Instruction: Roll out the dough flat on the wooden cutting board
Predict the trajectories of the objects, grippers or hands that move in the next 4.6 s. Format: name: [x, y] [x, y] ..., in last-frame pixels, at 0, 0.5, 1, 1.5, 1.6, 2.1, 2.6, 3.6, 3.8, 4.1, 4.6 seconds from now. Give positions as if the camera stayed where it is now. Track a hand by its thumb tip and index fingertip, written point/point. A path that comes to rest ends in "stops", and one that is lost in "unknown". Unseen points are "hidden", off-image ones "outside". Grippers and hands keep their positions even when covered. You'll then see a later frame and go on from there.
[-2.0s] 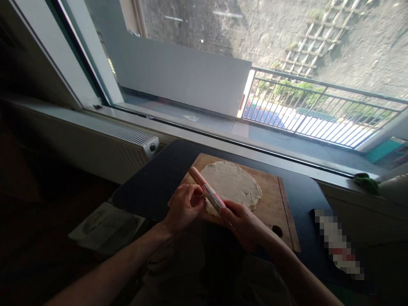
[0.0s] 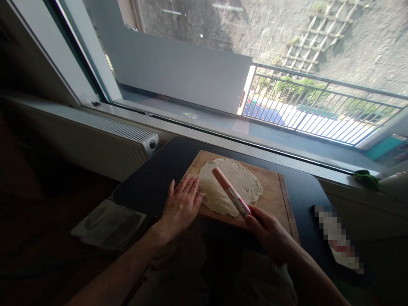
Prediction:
wooden rolling pin with red and white label: [246, 213] [253, 213] [257, 210] [269, 210] [274, 208] [286, 208] [266, 169] [247, 161] [247, 161] [253, 162] [267, 176]
left hand: [202, 197]/[203, 182] [206, 190]/[202, 178] [211, 171]/[202, 159] [227, 174]/[218, 163] [229, 172]/[220, 160] [230, 157]/[230, 160] [227, 157]/[228, 155] [233, 171]/[234, 165] [234, 171]/[234, 166] [234, 172]/[235, 165] [238, 175]/[236, 165]
right hand: [248, 217]/[243, 209] [255, 215]/[249, 206] [258, 213]/[252, 205] [271, 212]/[264, 205] [274, 208]/[268, 204] [287, 208]/[280, 203] [269, 176]/[265, 170] [251, 165]/[246, 161] [252, 165]/[247, 161] [258, 167]/[251, 163] [272, 183]/[266, 174]

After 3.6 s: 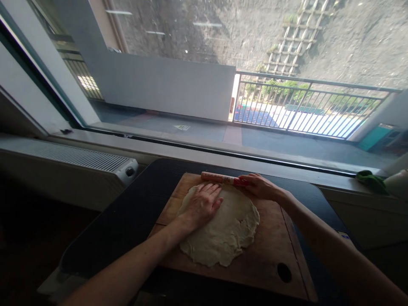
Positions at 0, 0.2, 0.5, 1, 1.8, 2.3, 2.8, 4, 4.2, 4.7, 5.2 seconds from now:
wooden rolling pin with red and white label: [237, 181] [238, 181] [244, 182] [262, 198] [278, 236] [271, 235] [264, 239] [278, 244] [281, 248] [274, 247] [283, 245]
left hand: [222, 198]/[223, 189] [223, 199]/[223, 190] [223, 200]/[224, 188] [229, 202]/[226, 187] [248, 219]/[248, 202] [248, 222]/[253, 214] [248, 222]/[252, 216] [259, 224]/[260, 214] [249, 216]/[254, 206] [250, 221]/[256, 212] [259, 210]/[255, 212]
right hand: [242, 186]/[237, 181] [244, 186]/[238, 181] [250, 188]/[243, 183] [269, 208]/[260, 196] [272, 249]/[271, 230] [268, 252]/[268, 230] [262, 256]/[263, 234] [284, 259]/[281, 237] [283, 270]/[281, 244] [277, 265]/[273, 243] [287, 262]/[284, 241]

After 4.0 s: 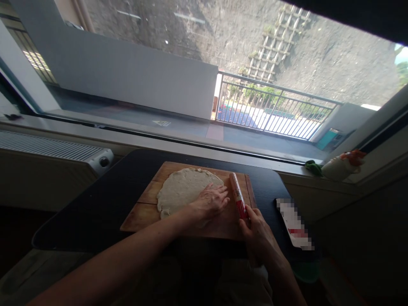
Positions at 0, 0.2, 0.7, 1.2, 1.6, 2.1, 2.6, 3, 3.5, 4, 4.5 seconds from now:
wooden rolling pin with red and white label: [242, 210] [243, 212] [238, 212] [245, 210] [245, 211] [247, 210] [254, 207] [258, 213] [256, 209] [253, 212] [251, 210]
left hand: [228, 197]/[230, 191] [221, 191]/[225, 185] [221, 195]/[226, 189] [228, 186]/[226, 189] [206, 181]/[207, 173] [221, 200]/[227, 191] [227, 191]/[221, 189] [227, 195]/[228, 191] [217, 205]/[223, 198] [218, 206]/[223, 201] [211, 202]/[216, 198]
right hand: [245, 219]/[245, 206] [243, 226]/[244, 210] [239, 222]/[238, 210] [246, 220]/[246, 208] [246, 221]/[246, 208] [249, 218]/[248, 205] [260, 218]/[255, 205] [261, 220]/[255, 206] [261, 218]/[253, 206] [226, 180]/[229, 175] [222, 183]/[226, 180]

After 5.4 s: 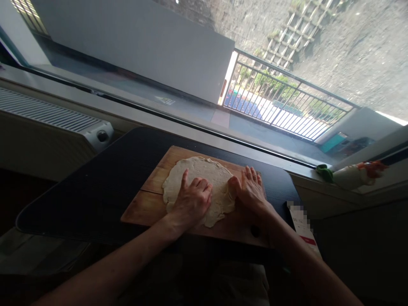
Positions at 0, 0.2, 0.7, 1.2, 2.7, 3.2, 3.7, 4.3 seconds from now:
wooden rolling pin with red and white label: [261, 209] [261, 209] [257, 218] [259, 213] [264, 206] [261, 222] [264, 216] [261, 222]
left hand: [211, 194]/[215, 188] [212, 193]/[214, 189] [207, 191]/[208, 187] [204, 194]/[204, 189] [211, 213]/[215, 205] [206, 214]/[213, 209] stops
right hand: [232, 182]/[241, 173] [231, 182]/[238, 173] [228, 186]/[232, 173] [229, 187]/[235, 176] [236, 186]/[237, 179] [231, 203]/[231, 184] [235, 197]/[237, 184] [227, 206]/[230, 186]

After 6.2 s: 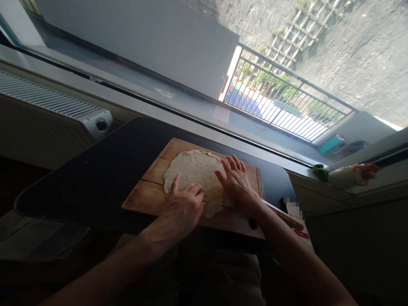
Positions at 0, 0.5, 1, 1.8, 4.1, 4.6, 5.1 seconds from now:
wooden rolling pin with red and white label: [260, 201] [258, 211] [261, 202] [258, 211] [266, 197] [261, 213] [265, 201]
left hand: [204, 202]/[207, 200] [203, 202]/[207, 200] [184, 161]/[178, 160] unknown
right hand: [216, 178]/[220, 164] [214, 179]/[217, 166] [216, 173]/[220, 163] [216, 178]/[220, 167] [231, 172]/[237, 165] [226, 182]/[231, 170] [229, 176]/[238, 165]

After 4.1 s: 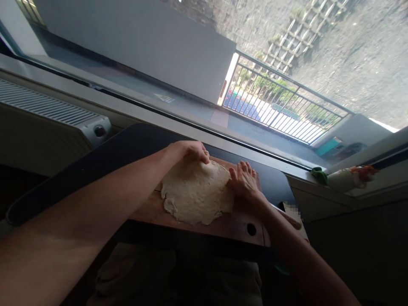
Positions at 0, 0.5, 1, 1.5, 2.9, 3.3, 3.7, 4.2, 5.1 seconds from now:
wooden rolling pin with red and white label: [264, 202] [259, 219] [263, 206] [264, 203] [264, 209] [264, 207] [261, 208] [258, 218] [259, 215]
right hand: [229, 177]/[235, 170] [223, 187]/[229, 174] [227, 181]/[236, 170] [229, 179]/[236, 171] [228, 189]/[236, 178] [228, 190]/[234, 177] [224, 198]/[231, 180] [221, 215]/[226, 189] [223, 229]/[229, 201]

